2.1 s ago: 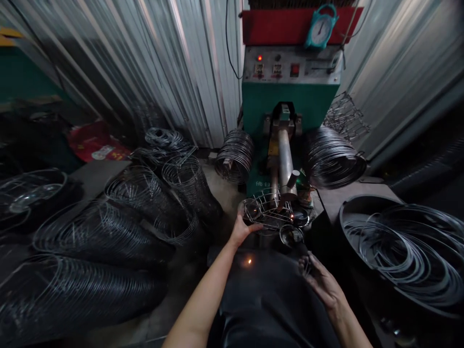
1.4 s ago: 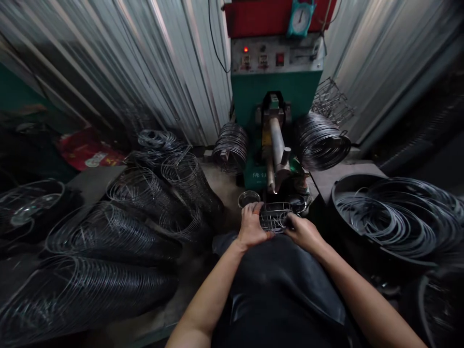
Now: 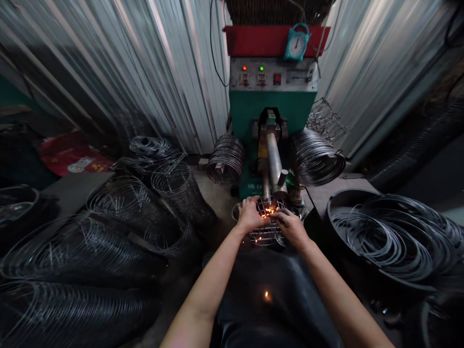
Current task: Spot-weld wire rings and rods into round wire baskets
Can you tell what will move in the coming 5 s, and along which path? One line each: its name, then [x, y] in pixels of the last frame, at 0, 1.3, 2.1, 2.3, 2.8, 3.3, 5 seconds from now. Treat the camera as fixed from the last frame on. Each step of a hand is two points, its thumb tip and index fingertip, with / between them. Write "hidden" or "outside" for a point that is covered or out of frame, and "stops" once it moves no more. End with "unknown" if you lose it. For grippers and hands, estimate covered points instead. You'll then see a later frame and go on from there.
round wire basket: [267, 222] hidden [276, 241] [275, 242] [272, 237] [271, 227] hidden
right hand: [276, 220]/[269, 216] [297, 271]/[293, 265] [280, 247]/[273, 245] [278, 247]/[271, 245] [274, 248]/[268, 244] [273, 231]/[268, 232] [302, 281]/[296, 274]

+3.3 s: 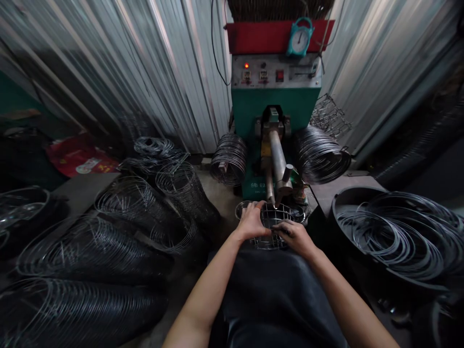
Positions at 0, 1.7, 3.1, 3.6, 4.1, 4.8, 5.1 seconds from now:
round wire basket: [275, 225] hidden [275, 241] [274, 236] [273, 224] [273, 219] [270, 213]
right hand: [277, 230]/[272, 231] [306, 280]/[300, 272] [282, 253]/[275, 243] [280, 243]/[273, 241] [277, 227]/[272, 226] [283, 227]/[280, 216] [295, 246]/[290, 243]

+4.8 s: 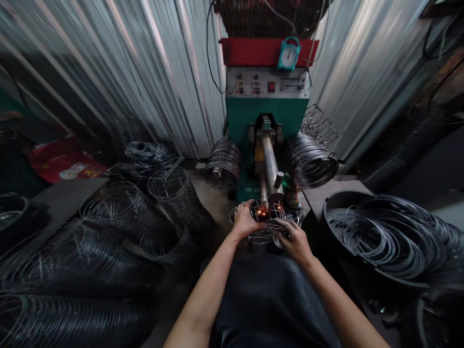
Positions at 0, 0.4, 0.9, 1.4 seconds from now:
right hand: [276, 230]/[273, 219] [287, 249]/[283, 246] [326, 291]/[321, 285] [330, 301]/[325, 294]

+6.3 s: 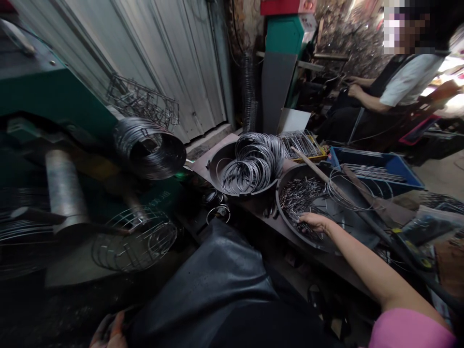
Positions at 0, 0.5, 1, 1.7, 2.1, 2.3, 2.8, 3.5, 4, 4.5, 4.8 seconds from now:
round wire basket: [136, 240] [136, 240] [136, 240] [136, 240] [136, 240] [136, 240] [136, 240] [136, 240] [133, 238] [131, 237] [143, 256]
bunch of short wire rods: hidden hidden hidden hidden hidden hidden [295, 216] [223, 231] [224, 226] [220, 228] [224, 238]
right hand: [293, 222]/[296, 223] [300, 234]/[302, 231] [288, 222]/[287, 219] [285, 215]/[286, 215] [291, 212]/[288, 212] [286, 213]/[284, 211] [288, 206]/[289, 209] [219, 232]/[221, 231] [221, 222]/[223, 218] [215, 226]/[216, 224] [218, 240]/[219, 238]

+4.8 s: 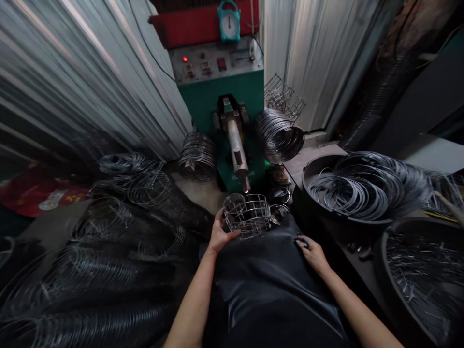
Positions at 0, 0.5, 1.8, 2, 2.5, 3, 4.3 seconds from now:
bunch of short wire rods: [302, 243] [266, 223] [256, 220] [255, 217] [255, 214] [254, 204] [287, 250]
left hand: [239, 228]/[225, 207] [251, 234]/[239, 204] [247, 226]/[240, 197] [246, 223]/[240, 194] [246, 219]/[240, 191] [248, 206]/[240, 183] [250, 208]/[241, 184]
right hand: [296, 241]/[295, 239] [265, 231]/[261, 224] [256, 224]/[247, 223] [255, 220]/[246, 220] [256, 216]/[246, 216] [258, 205]/[248, 203] [279, 250]/[279, 253]

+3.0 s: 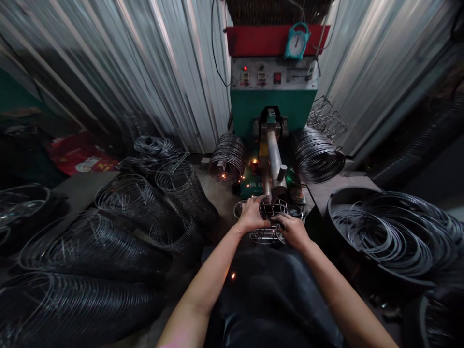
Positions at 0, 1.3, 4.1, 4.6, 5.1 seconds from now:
round wire grid basket frame: hidden hidden [262, 234] [264, 292] [265, 283]
bunch of short wire rods: [277, 221] [304, 283] hidden hidden hidden
left hand: [270, 222]/[265, 196] [271, 225]/[266, 198] [203, 231]/[201, 224] [251, 264]/[249, 244] [252, 259]/[250, 242]
right hand: [281, 224]/[270, 219] [294, 281]/[293, 284] [286, 233]/[284, 228] [330, 256]/[327, 257] [340, 200]/[337, 203]

